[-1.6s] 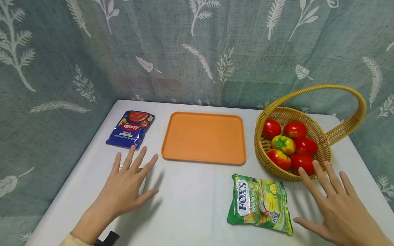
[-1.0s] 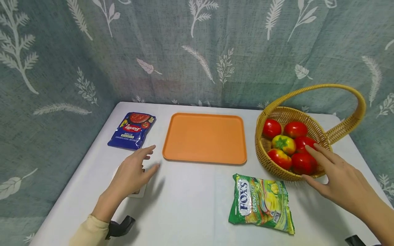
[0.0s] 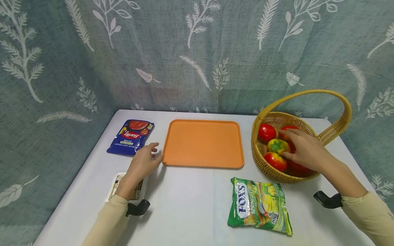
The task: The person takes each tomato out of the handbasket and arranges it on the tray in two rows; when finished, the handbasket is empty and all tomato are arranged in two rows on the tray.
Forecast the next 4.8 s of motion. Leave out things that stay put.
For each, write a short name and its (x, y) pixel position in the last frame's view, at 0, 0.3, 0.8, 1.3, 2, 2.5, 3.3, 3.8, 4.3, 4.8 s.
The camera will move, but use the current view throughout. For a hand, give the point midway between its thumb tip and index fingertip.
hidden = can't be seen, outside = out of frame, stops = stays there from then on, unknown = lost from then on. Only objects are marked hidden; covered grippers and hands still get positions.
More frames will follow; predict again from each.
yellow-green tomato: (279, 147) (279, 147) (279, 147) (279, 147) (278, 148) (281, 145) (287, 142) (286, 139) (272, 142) (251, 146)
right hand: (275, 143) (272, 142) (272, 147) (272, 148) (270, 149) (272, 147) (280, 144) (278, 141) (265, 143) (245, 148)

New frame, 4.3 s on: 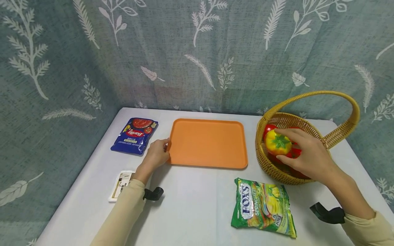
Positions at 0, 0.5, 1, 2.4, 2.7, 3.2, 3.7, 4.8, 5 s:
yellow-green tomato: (278, 143) (257, 147) (233, 146) (191, 142) (187, 136) (184, 129) (185, 125) stops
right hand: (271, 144) (251, 148) (227, 148) (184, 141) (180, 136) (177, 129) (177, 125) stops

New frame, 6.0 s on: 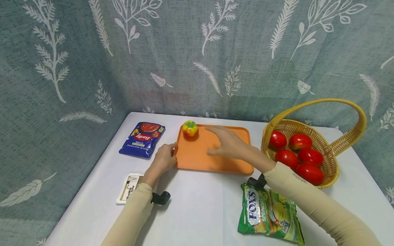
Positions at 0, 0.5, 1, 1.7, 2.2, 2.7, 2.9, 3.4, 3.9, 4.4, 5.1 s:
right hand: (200, 140) (216, 147) (230, 153) (245, 162) (256, 162) (267, 159) (271, 158) (277, 155) stops

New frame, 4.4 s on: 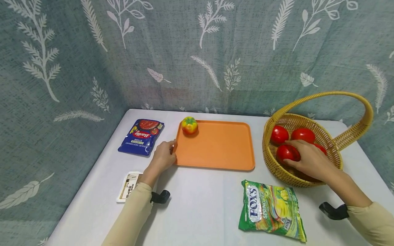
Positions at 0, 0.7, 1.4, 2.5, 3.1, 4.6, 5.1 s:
red tomato: (288, 154) (287, 155) (289, 152) (292, 151) (290, 152) (263, 150) (251, 148)
right hand: (279, 151) (276, 153) (280, 150) (282, 151) (279, 152) (253, 149) (241, 147)

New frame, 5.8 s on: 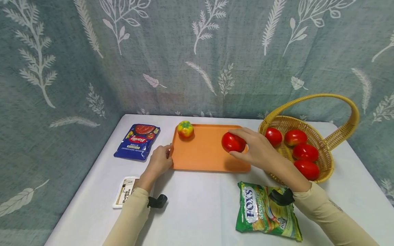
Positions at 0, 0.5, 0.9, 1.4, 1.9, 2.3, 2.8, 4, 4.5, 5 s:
red tomato: (233, 142) (224, 138) (220, 136) (216, 133) (210, 127) stops
right hand: (224, 143) (215, 138) (211, 135) (206, 131) (202, 127) (201, 125) (199, 128) (201, 127) (206, 133) (220, 145)

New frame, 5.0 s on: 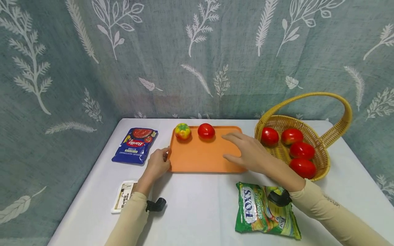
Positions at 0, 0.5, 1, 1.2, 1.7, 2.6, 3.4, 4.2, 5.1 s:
red tomato: (302, 168) (302, 168) (302, 168) (302, 168) (302, 168) (302, 168) (299, 163) (299, 160) (297, 157)
right hand: (217, 146) (241, 159) (271, 163) (278, 162) (287, 160) (290, 166) (287, 164) (290, 161) (288, 158)

